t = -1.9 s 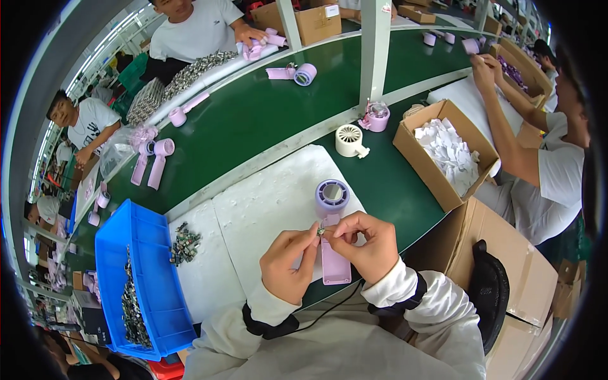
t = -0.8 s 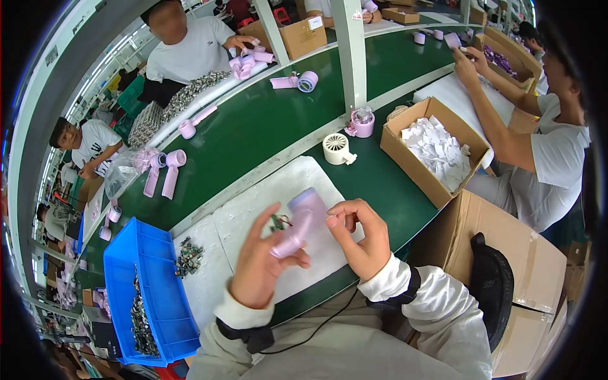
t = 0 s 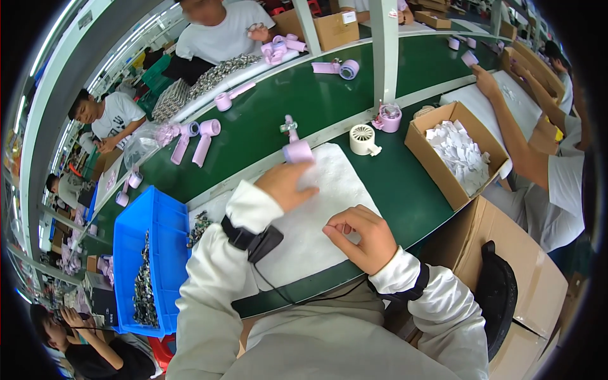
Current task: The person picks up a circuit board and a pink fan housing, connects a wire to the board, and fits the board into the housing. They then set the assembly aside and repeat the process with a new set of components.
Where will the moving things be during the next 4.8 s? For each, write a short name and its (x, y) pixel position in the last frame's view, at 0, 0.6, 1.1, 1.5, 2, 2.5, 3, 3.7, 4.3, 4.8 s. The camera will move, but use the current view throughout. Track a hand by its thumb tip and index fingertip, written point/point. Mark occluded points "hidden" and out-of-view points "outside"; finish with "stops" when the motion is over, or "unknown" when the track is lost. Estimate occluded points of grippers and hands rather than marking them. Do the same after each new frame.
pink fan housing: (295, 142) (275, 85) stops
small green circuit board: (288, 126) (283, 87) (283, 87) (283, 87) (283, 87) (283, 87) (283, 87) (283, 87) (283, 87) hidden
pink fan housing: (205, 140) (213, 129) (249, 139) (295, 216) (266, 242) (252, 264) (242, 289) (262, 264) (269, 256) (302, 235)
small green circuit board: hidden hidden hidden hidden hidden hidden hidden (213, 223) (273, 240) (318, 233)
left hand: (313, 190)/(309, 167) (225, 148)/(210, 138) (245, 161)/(244, 152) (334, 282)/(326, 272) (330, 254)/(313, 248) (333, 241)/(327, 243) (319, 258)/(312, 257) (217, 232)/(212, 218) (272, 244)/(273, 235) (313, 242)/(317, 231)
right hand: (330, 232)/(334, 228) (328, 236)/(332, 234) (330, 239)/(333, 235) (338, 232)/(329, 205) (336, 236)/(322, 217) (344, 236)/(331, 220) (338, 251)/(338, 241) (340, 246)/(338, 241) (344, 244)/(342, 240) (335, 248)/(335, 240)

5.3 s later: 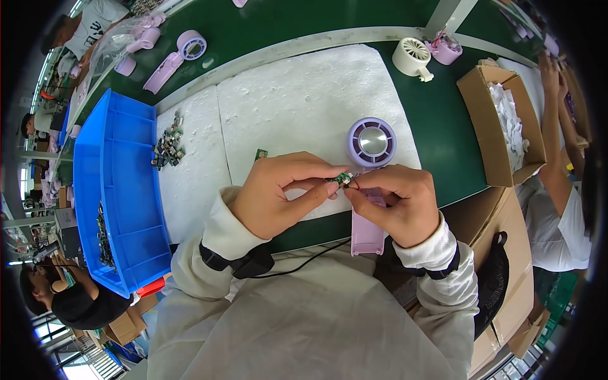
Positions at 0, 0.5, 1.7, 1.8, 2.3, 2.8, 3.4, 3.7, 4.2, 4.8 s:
pink fan housing: (370, 180) (369, 181) (377, 175) (377, 175) (370, 164) (368, 169) stops
small green circuit board: (344, 180) (342, 180) (360, 187) (360, 188) (344, 167) (341, 165) (344, 169) (350, 171) (350, 169) (352, 179)
left hand: (327, 192)/(345, 170) (325, 193)/(345, 173) (342, 199)/(356, 188) (342, 201)/(356, 190) (333, 181)/(344, 161) (333, 177)/(343, 155) (337, 181)/(348, 159) (339, 185)/(350, 162) (336, 182)/(349, 159) (334, 187)/(351, 169)
right hand: (355, 195)/(356, 184) (355, 198)/(356, 186) (364, 195)/(377, 186) (363, 198)/(377, 187) (360, 182)/(371, 172) (370, 188)/(366, 174) (365, 202)/(361, 190) (371, 181)/(372, 171) (368, 176)/(367, 167) (371, 189)/(367, 179)

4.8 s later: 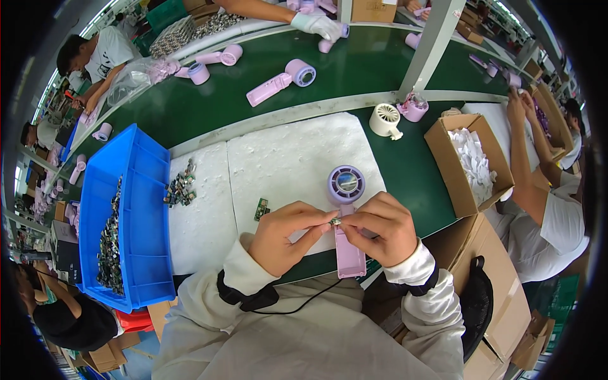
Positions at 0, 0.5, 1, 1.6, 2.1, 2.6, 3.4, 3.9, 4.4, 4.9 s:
pink fan housing: (348, 216) (343, 217) (345, 212) (346, 204) (281, 85) (331, 93) stops
small green circuit board: (335, 221) (333, 220) (349, 219) (333, 199) hidden hidden (346, 96) stops
pink fan housing: (282, 81) (282, 81) (282, 81) (282, 81) (282, 81) (344, 71) (347, 207) (342, 206) (336, 214) (335, 211)
left hand: (321, 230)/(335, 214) (318, 231)/(330, 213) (317, 230)/(334, 212) (322, 213)/(324, 176) (243, 71)/(239, 77) (312, 78)/(304, 68) (313, 221)/(306, 218) (310, 233)/(308, 233) (305, 224)/(298, 217) (310, 218)/(297, 212)
right hand: (351, 230)/(348, 221) (345, 229)/(343, 222) (340, 231)/(343, 224) (347, 214)/(348, 209) (324, 229)/(338, 237) (319, 231)/(334, 236) (340, 214)/(336, 195) (337, 226)/(327, 204) (335, 223)/(328, 196) (335, 222)/(328, 194)

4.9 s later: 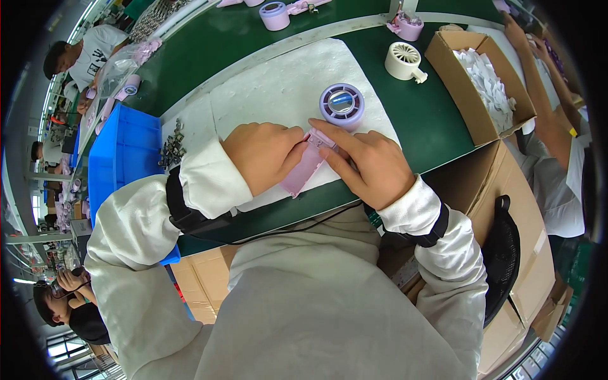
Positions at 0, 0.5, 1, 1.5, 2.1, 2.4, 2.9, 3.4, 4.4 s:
small green circuit board: hidden hidden hidden (249, 148) (325, 96) (305, 136) (303, 149) (311, 156) (314, 168)
pink fan housing: (323, 139) (321, 142) (332, 157) (337, 158) (339, 138) (346, 139) (335, 159) (342, 158) (341, 165)
left hand: (303, 153)/(289, 149) (304, 148)/(288, 146) (303, 163)/(296, 164) (251, 147)/(248, 128) (326, 112)/(327, 99) (298, 136)/(309, 123) (302, 162)/(307, 138) (306, 171)/(317, 143) (303, 178)/(316, 158)
right hand: (330, 154)/(317, 123) (328, 155)/(320, 128) (324, 166)/(325, 156) (325, 164)/(328, 158) (337, 152)/(331, 138) (343, 149)/(335, 138) (332, 171)/(322, 165) (332, 167)/(332, 158) (333, 172)/(331, 161)

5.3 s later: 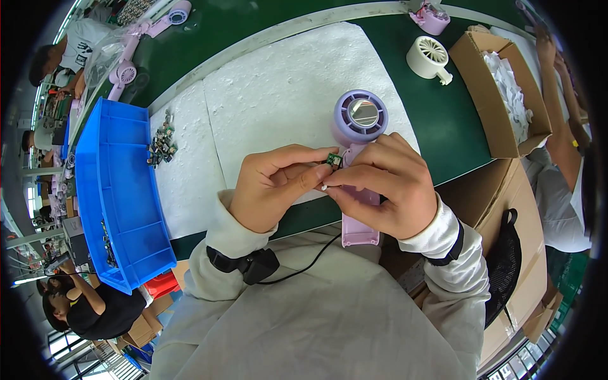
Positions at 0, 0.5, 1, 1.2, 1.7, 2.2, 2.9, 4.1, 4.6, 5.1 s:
small green circuit board: (333, 161) (337, 161) (354, 158) (357, 146) (380, 156) outside hidden hidden outside outside
pink fan housing: (359, 161) (359, 155) (366, 153) (366, 148) (382, 150) outside hidden hidden outside outside
pink fan housing: (171, 17) (171, 17) (171, 17) (171, 17) (171, 17) (171, 17) hidden outside (312, 147) (315, 142)
left hand: (316, 174)/(329, 152) (322, 171)/(333, 147) (325, 177)/(339, 152) (328, 173)/(339, 146) (350, 192)/(340, 120) outside outside outside (300, 156)/(286, 149) (313, 158)/(300, 152)
right hand: (346, 190)/(338, 180) (359, 167)/(357, 159) (356, 172)/(358, 164) (355, 168)/(358, 159) (355, 167)/(366, 138) (343, 165)/(353, 122) (323, 176)/(323, 154) (349, 157)/(354, 141) (329, 148)/(327, 129) (321, 153)/(312, 134)

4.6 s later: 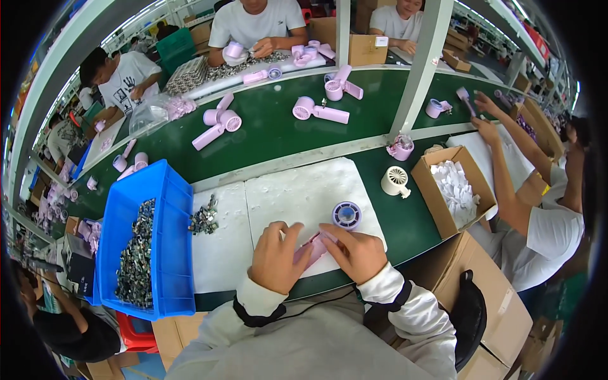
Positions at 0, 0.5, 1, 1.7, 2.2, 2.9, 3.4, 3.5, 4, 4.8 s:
pink fan housing: (328, 236) (329, 235) (332, 241) (328, 246) (328, 244) (314, 259) (316, 260) (314, 260) (318, 257) (324, 251)
small green circuit board: hidden hidden hidden hidden (216, 192) (209, 195) (271, 212) (276, 219) (289, 222) (300, 249)
left hand: (310, 246)/(302, 241) (316, 250)/(307, 245) (309, 252)/(303, 250) (222, 209)/(209, 194) (216, 195)/(213, 187) (203, 194)/(201, 188) (264, 213)/(261, 197) (272, 221)/(270, 206) (283, 227)/(287, 212) (297, 258)/(303, 240)
right hand: (329, 242)/(328, 230) (323, 246)/(319, 233) (323, 251)/(326, 245) (325, 252)/(327, 246) (321, 252)/(323, 247) (307, 266)/(307, 262) (328, 266)/(328, 261) (328, 268)/(327, 262) (326, 266)/(327, 261) (314, 264)/(316, 258)

